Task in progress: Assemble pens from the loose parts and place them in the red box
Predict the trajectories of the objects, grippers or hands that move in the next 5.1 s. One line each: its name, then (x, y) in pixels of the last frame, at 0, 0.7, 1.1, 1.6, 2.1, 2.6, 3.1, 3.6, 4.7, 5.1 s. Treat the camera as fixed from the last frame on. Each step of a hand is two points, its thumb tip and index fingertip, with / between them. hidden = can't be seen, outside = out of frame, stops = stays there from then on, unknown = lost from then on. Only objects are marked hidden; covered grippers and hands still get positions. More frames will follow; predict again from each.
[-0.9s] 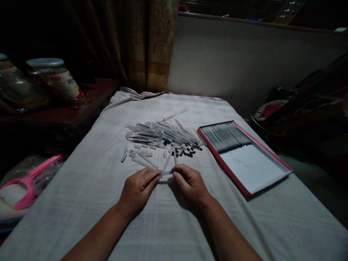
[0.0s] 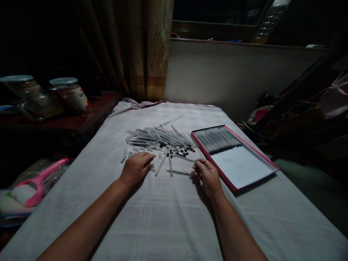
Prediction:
clear pen with black end: (186, 159) (178, 167) (175, 170) (168, 176) (166, 174) (232, 134) (228, 134) hidden hidden hidden
translucent pen barrel: (171, 166) (171, 166) (171, 166) (171, 166) (171, 166) (171, 166) (171, 166) (171, 166) (173, 166) (154, 165)
left hand: (151, 161)/(156, 157) (160, 172)/(157, 169) (162, 176)/(160, 174) (160, 178)/(160, 178) (161, 175)/(159, 174) (153, 161)/(151, 158) (154, 161)/(153, 160) (154, 161)/(153, 161) (161, 175)/(165, 166) (150, 175)/(153, 168)
right hand: (194, 161)/(194, 163) (191, 165)/(190, 165) (188, 167)/(187, 167) (179, 177)/(175, 178) (175, 177)/(171, 181) (236, 136)/(236, 138) (228, 137)/(228, 139) (199, 137)/(197, 138) (183, 169)/(180, 169) (182, 160)/(179, 160)

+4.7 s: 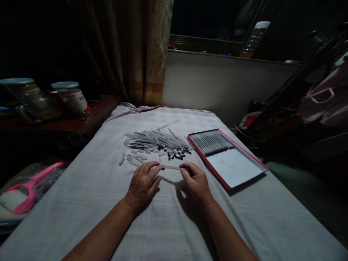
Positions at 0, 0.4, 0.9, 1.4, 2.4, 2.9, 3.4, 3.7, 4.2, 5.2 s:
translucent pen barrel: (171, 167) (153, 167) (155, 169) (153, 169) (152, 168) (149, 170) (150, 169) (151, 170) (153, 172) (157, 176)
black ink refill: hidden hidden hidden (184, 149) (176, 163) (168, 166) hidden hidden hidden hidden
left hand: (160, 176)/(163, 168) (149, 177)/(152, 170) (151, 176)/(152, 175) (149, 174)/(151, 171) (146, 173)/(150, 167) (146, 173)/(150, 168) (149, 174)/(151, 168) (148, 174)/(151, 169) (150, 177)/(153, 171) (152, 180)/(156, 175)
right hand: (181, 170)/(178, 170) (180, 162)/(176, 162) (184, 152)/(184, 152) (185, 155)/(187, 155) (192, 156)/(190, 159) (183, 159)/(179, 161) (167, 172)/(164, 163) (166, 171)/(164, 170) (166, 169)/(167, 172) (164, 175)/(162, 179)

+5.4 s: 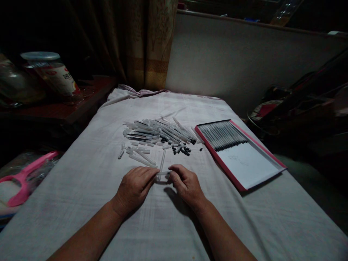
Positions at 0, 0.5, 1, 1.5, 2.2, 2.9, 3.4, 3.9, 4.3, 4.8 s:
translucent pen barrel: (162, 173) (162, 173) (162, 173) (162, 174) (163, 171) (164, 171) (162, 171) (172, 159) (176, 159) (172, 162)
small black end plug: (169, 173) (169, 172) (171, 172) (170, 174) (176, 170) (176, 171) (177, 171) hidden hidden hidden
left hand: (156, 178)/(160, 172) (155, 177)/(159, 172) (155, 178)/(159, 172) (155, 178)/(159, 172) (152, 174)/(151, 173) (152, 173)/(152, 172) (152, 173)/(152, 171) (148, 154)/(148, 151) (151, 151)/(151, 150) (153, 166)/(153, 159)
right hand: (171, 173)/(168, 174) (171, 175)/(168, 174) (171, 175)/(168, 171) (171, 175)/(167, 175) (177, 170)/(175, 177) (178, 167)/(177, 177) (177, 168)/(174, 173) (183, 167)/(178, 164) (186, 165)/(180, 162) (186, 168)/(181, 168)

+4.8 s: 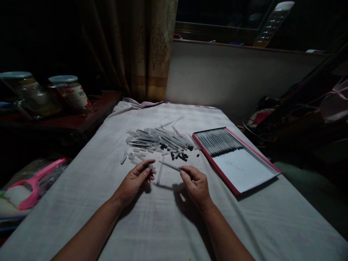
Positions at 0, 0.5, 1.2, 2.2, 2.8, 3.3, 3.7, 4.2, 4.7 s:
translucent pen barrel: (170, 166) (166, 171) (164, 176) (204, 145) (231, 135) (231, 135) (230, 134) hidden hidden
translucent pen barrel: (160, 171) (160, 171) (160, 171) (160, 171) (160, 171) (160, 171) (160, 171) (160, 171) (161, 160)
clear pen cap: (151, 167) (149, 168) (152, 175) hidden hidden hidden hidden hidden hidden
left hand: (153, 169)/(153, 164) (148, 164)/(146, 163) (157, 176)/(155, 175) (145, 162)/(142, 155) (148, 162)/(145, 159) (148, 162)/(146, 160) (147, 162)/(146, 160) (144, 161)/(144, 170) (145, 162)/(146, 170)
right hand: (182, 171)/(178, 171) (177, 175)/(173, 176) (173, 178)/(170, 180) (216, 148)/(212, 147) (234, 138)/(235, 139) (233, 140)/(233, 139) (232, 136)/(231, 136) (181, 139)/(179, 139) (163, 165)/(163, 157)

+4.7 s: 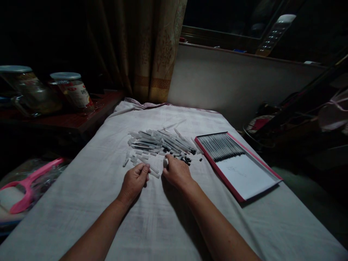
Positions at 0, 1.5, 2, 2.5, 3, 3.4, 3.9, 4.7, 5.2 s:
black ink refill: hidden hidden (186, 153) (188, 146) (187, 149) (178, 154) (167, 157) hidden hidden
small black end plug: hidden hidden hidden hidden hidden hidden hidden (178, 155) (172, 161)
left hand: (148, 166)/(149, 174) (151, 171)/(153, 167) (152, 170)/(152, 167) (151, 170)/(152, 166) (149, 168)/(150, 166) (149, 169)/(150, 167) (150, 170)/(151, 167) (152, 171)/(154, 167) (152, 171)/(154, 167)
right hand: (166, 169)/(166, 161) (187, 159)/(187, 157) (187, 158)/(186, 158) (194, 149)/(190, 148) (208, 138)/(204, 139) (192, 142)/(188, 144) (172, 160)/(165, 159) (181, 157)/(176, 155) (174, 164)/(170, 161)

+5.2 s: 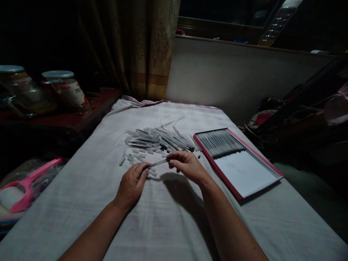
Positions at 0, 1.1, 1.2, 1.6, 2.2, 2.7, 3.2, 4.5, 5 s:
translucent pen barrel: (156, 164) (157, 165) (158, 165) (158, 165) (159, 166) (159, 166) (161, 167) (170, 172) (163, 175)
small black end plug: (167, 159) (168, 162) (169, 162) (169, 164) (169, 164) (169, 164) (170, 164) (186, 173) (176, 177)
left hand: (148, 169)/(151, 165) (148, 170)/(152, 166) (149, 170)/(152, 167) (149, 171)/(152, 166) (149, 171)/(152, 167) (149, 172)/(153, 167) (150, 173)/(154, 168) (147, 172)/(147, 169) (151, 177)/(152, 175)
right hand: (169, 162)/(166, 159) (168, 163)/(167, 163) (169, 163)/(167, 163) (169, 163)/(168, 167) (169, 163)/(171, 171) (168, 161)/(173, 173) (169, 162)/(172, 174) (187, 171)/(184, 171) (176, 178)/(173, 177)

